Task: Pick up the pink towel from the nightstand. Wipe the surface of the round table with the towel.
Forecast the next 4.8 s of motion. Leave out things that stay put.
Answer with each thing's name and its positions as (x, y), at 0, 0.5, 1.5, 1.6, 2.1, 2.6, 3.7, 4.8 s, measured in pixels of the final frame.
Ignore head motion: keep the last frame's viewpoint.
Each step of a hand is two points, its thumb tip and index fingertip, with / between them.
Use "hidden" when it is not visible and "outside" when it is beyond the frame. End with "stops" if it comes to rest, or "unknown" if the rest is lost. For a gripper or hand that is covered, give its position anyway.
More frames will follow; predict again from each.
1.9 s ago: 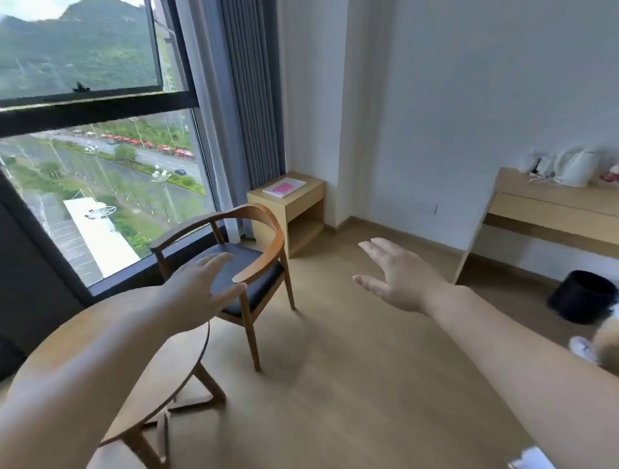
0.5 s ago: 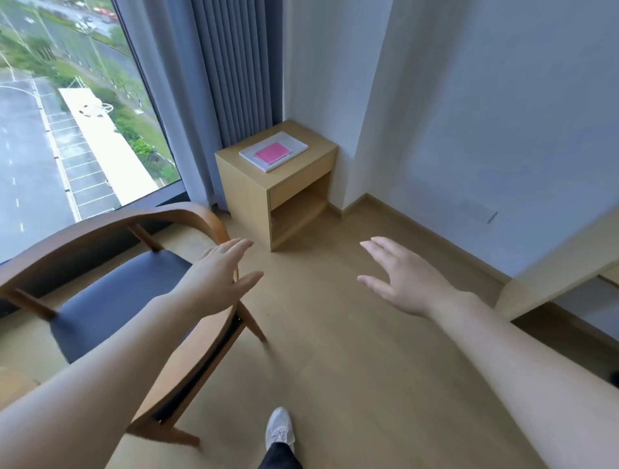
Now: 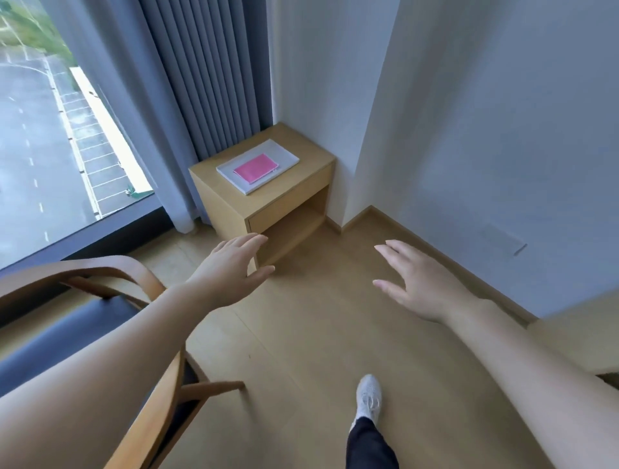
pink towel: (256, 168) (256, 168) (256, 168) (256, 168) (256, 168) (258, 170) outside (127, 253)
left hand: (273, 266)/(266, 233) (292, 193)/(276, 177) (244, 153)/(233, 149) (247, 153)/(236, 149) (244, 167)/(239, 163) (240, 168)/(240, 170) outside outside
right hand: (376, 279)/(378, 242) (367, 169)/(358, 150) (281, 126)/(270, 122) (281, 127)/(270, 124) (270, 157)/(262, 157) (265, 156)/(263, 161) outside outside/(8, 187)

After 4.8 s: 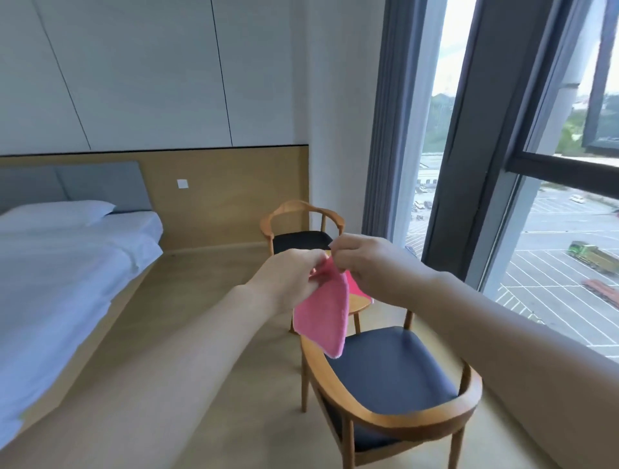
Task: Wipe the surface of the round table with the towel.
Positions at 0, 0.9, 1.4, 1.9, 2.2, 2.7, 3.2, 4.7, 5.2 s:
pink towel: (327, 306) (267, 238) (229, 234) (255, 240) (282, 239) (308, 241) (305, 278) (335, 297) (319, 295)
left hand: (324, 276)/(330, 270) (248, 225)/(253, 214) (218, 220)/(220, 220) (245, 228)/(247, 230) (274, 230)/(275, 233) (299, 240)/(302, 243) (287, 272)/(294, 271) (313, 278)/(320, 273) (312, 277)/(320, 274)
right hand: (354, 262)/(339, 273) (281, 218)/(273, 224) (249, 227)/(242, 226) (274, 233)/(270, 235) (299, 238)/(296, 239) (322, 248)/(319, 250) (297, 286)/(298, 288) (332, 295)/(346, 295) (314, 292)/(328, 291)

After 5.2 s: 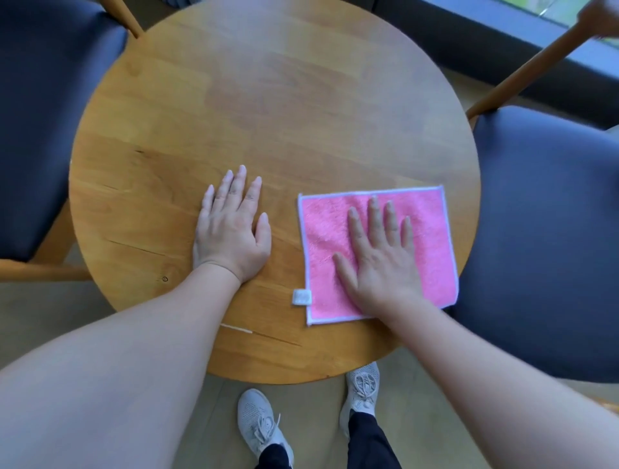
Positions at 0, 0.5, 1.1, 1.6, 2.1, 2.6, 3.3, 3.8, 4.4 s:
pink towel: (377, 254) (401, 238) (419, 126) (343, 213) (341, 216) (381, 100) (330, 67) (282, 200) (229, 315)
left hand: (262, 214)/(253, 177) (266, 212)/(253, 172) (263, 212)/(254, 173) (260, 211)/(254, 178) (265, 210)/(255, 174) (264, 138)/(255, 103) (259, 135)/(249, 103) (193, 237)/(190, 206) (110, 326)/(115, 292)
right hand: (336, 253)/(356, 208) (364, 234)/(383, 192) (396, 117)/(422, 85) (299, 223)/(304, 179) (296, 229)/(299, 185) (338, 96)/(352, 61) (285, 68)/(298, 31) (237, 218)/(240, 168) (184, 353)/(184, 292)

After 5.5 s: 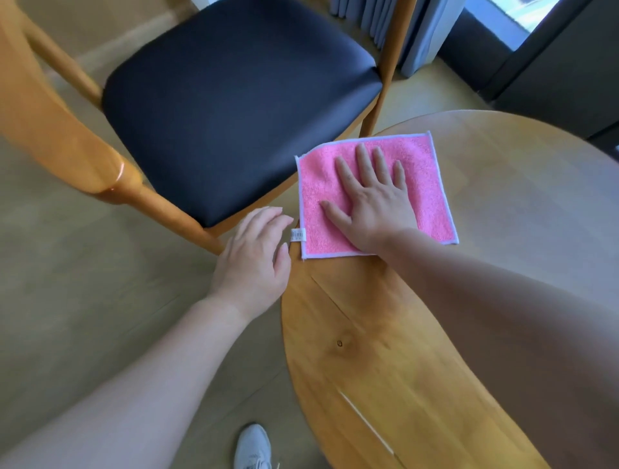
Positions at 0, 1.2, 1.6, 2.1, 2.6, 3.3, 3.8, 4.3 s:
pink towel: (373, 197) (419, 356) (489, 304) (533, 183) (522, 156) (340, 241) (404, 181) (472, 144)
left hand: (281, 245)/(287, 219) (332, 316)/(338, 282) (369, 285)/(377, 254) (392, 199)/(395, 170) (373, 194)/(373, 165) (265, 210)/(266, 181) (301, 204)/(301, 175) (309, 190)/(308, 162)
right hand: (324, 199)/(340, 154) (366, 349)/(391, 294) (437, 291)/(465, 245) (487, 171)/(512, 137) (479, 144)/(502, 113) (285, 250)/(295, 202) (363, 183)/(374, 141) (430, 134)/(452, 101)

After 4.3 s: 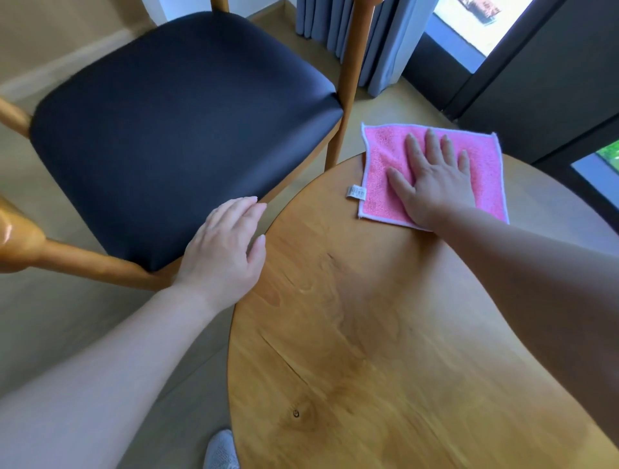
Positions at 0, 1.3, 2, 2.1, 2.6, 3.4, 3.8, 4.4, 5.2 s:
pink towel: (432, 178) (266, 353) outside outside outside outside outside outside outside
left hand: (260, 234)/(259, 202) (152, 353)/(165, 309) outside outside outside outside outside outside outside
right hand: (389, 168)/(410, 132) (214, 388)/(234, 364) outside outside outside outside outside outside outside

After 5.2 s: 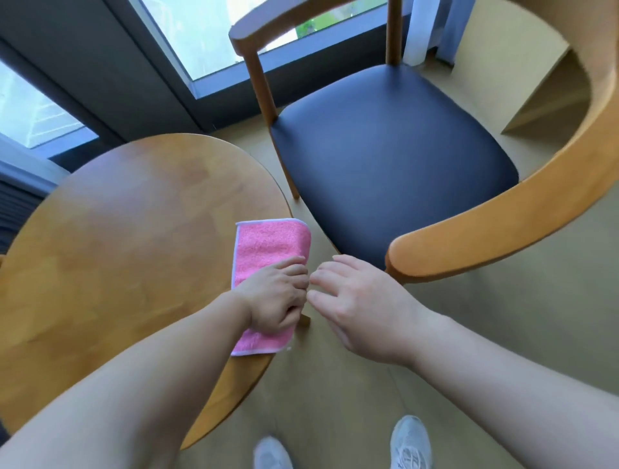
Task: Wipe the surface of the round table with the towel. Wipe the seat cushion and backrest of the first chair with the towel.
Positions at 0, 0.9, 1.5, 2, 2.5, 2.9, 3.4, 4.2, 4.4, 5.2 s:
pink towel: (271, 280) (243, 179) (204, 160) (143, 164) (93, 187) (61, 219) (33, 267) (23, 373) (46, 402) outside
left hand: (299, 305)/(297, 305) (271, 168)/(267, 179) (224, 139)/(228, 148) (155, 137)/(158, 145) (96, 160)/(100, 171) (56, 193)/(61, 203) (22, 244)/(23, 245) (2, 362)/outside (14, 404)/outside outside
right hand: (330, 303)/(324, 303) (251, 205)/(253, 214) (205, 181)/(204, 185) (163, 178)/(163, 182) (121, 197)/(121, 198) (94, 220)/(89, 220) (63, 249)/(59, 251) (60, 315)/(56, 320) (62, 340)/(60, 347) outside

